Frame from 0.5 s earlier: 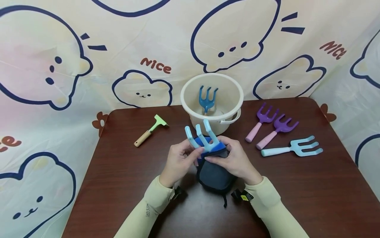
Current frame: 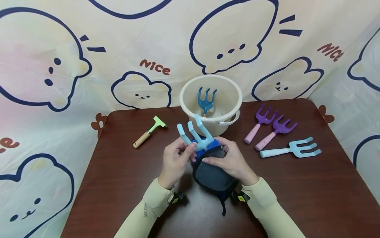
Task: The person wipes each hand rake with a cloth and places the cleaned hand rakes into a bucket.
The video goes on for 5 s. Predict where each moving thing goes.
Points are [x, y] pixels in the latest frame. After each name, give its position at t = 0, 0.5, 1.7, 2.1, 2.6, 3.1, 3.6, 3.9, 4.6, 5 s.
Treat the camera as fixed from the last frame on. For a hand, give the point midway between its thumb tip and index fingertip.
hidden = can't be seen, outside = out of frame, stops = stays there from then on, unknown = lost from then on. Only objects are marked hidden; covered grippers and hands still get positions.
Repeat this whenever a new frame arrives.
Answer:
light blue hand rake: [208, 145] [192, 137] [162, 110] [182, 87] [197, 91] [199, 100] [198, 103] [211, 108] stops
blue and grey cloth: [214, 171] [214, 169] [220, 162] [220, 162] [220, 163] [218, 167] stops
left hand: [192, 147] [175, 138] [146, 116] [170, 92] [184, 92] [190, 100] [191, 100] [191, 98] [150, 119] [140, 139]
right hand: [201, 151] [200, 152] [216, 143] [215, 145] [213, 146] [204, 152] stops

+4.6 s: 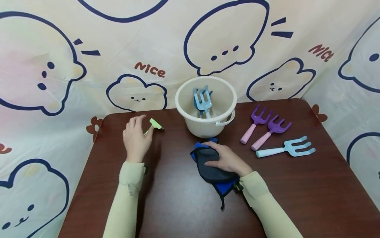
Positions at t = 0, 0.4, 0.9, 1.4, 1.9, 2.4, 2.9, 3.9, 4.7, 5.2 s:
blue and grey cloth: [214, 167] [214, 168] [214, 168] [213, 165] [213, 159] [206, 163] [209, 164] [216, 159] [227, 153] [234, 149]
green hand rake with wooden handle: [147, 132] [147, 133] [141, 126] [151, 125] [168, 128] [203, 144] [211, 143] [211, 145] [203, 143] [185, 132]
left hand: [146, 121] [136, 142] [135, 137] [150, 135] [168, 138] [193, 154] [198, 156] [200, 155] [192, 150] [181, 143]
right hand: [199, 154] [199, 154] [198, 153] [204, 149] [207, 146] [199, 142] [207, 138] [221, 137] unknown

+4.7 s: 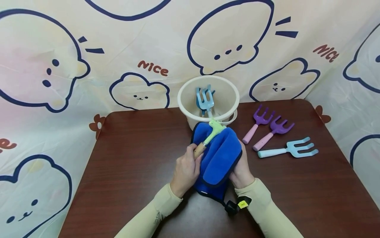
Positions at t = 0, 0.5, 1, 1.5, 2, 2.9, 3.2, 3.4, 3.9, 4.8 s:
blue and grey cloth: [229, 152] [236, 149] [228, 164] [229, 163] [242, 149] [228, 165] [243, 147] [238, 145] [225, 147] [236, 145]
green hand rake with wooden handle: [205, 142] [188, 132] [197, 142] [198, 144] [196, 150] [201, 153] [200, 151] [202, 145] [207, 146] [197, 139]
left hand: [194, 149] [183, 142] [190, 145] [190, 148] [190, 153] [192, 156] [191, 154] [187, 148] [189, 148] [192, 149]

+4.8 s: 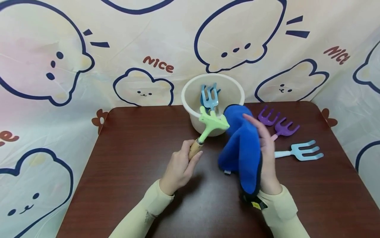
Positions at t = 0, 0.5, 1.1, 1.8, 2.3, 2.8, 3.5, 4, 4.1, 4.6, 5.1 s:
blue and grey cloth: [242, 147] [220, 165] [210, 173] [212, 173] [209, 173] [206, 179] [206, 175] [212, 172] stops
green hand rake with wooden handle: [202, 138] [223, 144] [207, 152] [205, 152] [200, 151] [195, 153] [152, 131] [170, 110] [177, 102] [208, 96] [212, 113]
left hand: [196, 148] [210, 160] [189, 146] [187, 141] [179, 140] [170, 135] [120, 117] [138, 115] [148, 105] [198, 95] [204, 106]
right hand: [245, 123] [218, 138] [202, 151] [200, 152] [197, 154] [194, 157] [201, 155] [206, 148] [207, 147] [208, 146] [205, 149]

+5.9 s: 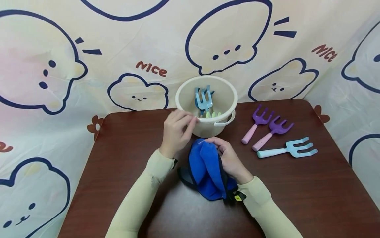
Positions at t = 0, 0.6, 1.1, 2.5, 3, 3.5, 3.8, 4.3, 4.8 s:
blue and grey cloth: [207, 169] [201, 163] [194, 164] [193, 162] [200, 160] [210, 150] [209, 153] [207, 152] [196, 144]
purple hand rake with pink handle: [272, 133] [272, 133] [272, 133] [283, 111] [250, 120] [222, 132] [215, 137] [213, 138] [211, 140]
left hand: [193, 119] [189, 145] [180, 143] [167, 148] [190, 147] [207, 129] [198, 128] [190, 127] [181, 123]
right hand: [200, 146] [203, 140] [255, 124] [274, 119] [242, 129] [218, 144] [213, 148] [209, 148] [210, 151]

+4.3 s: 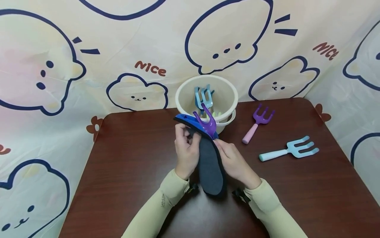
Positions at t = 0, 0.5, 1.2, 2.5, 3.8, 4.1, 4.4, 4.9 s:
blue and grey cloth: [208, 152] [196, 145] [186, 139] [196, 143] [186, 140] [202, 161] [195, 160] [182, 150]
purple hand rake with pink handle: [213, 138] [211, 141] [212, 141] [206, 143] [205, 149] [202, 152] [198, 157] [194, 162]
left hand: [190, 128] [181, 124] [169, 133] [177, 123] [166, 119] [194, 138] [184, 132] [169, 127]
right hand: [209, 148] [210, 151] [210, 152] [203, 154] [200, 163] [203, 170] [198, 173] [196, 178]

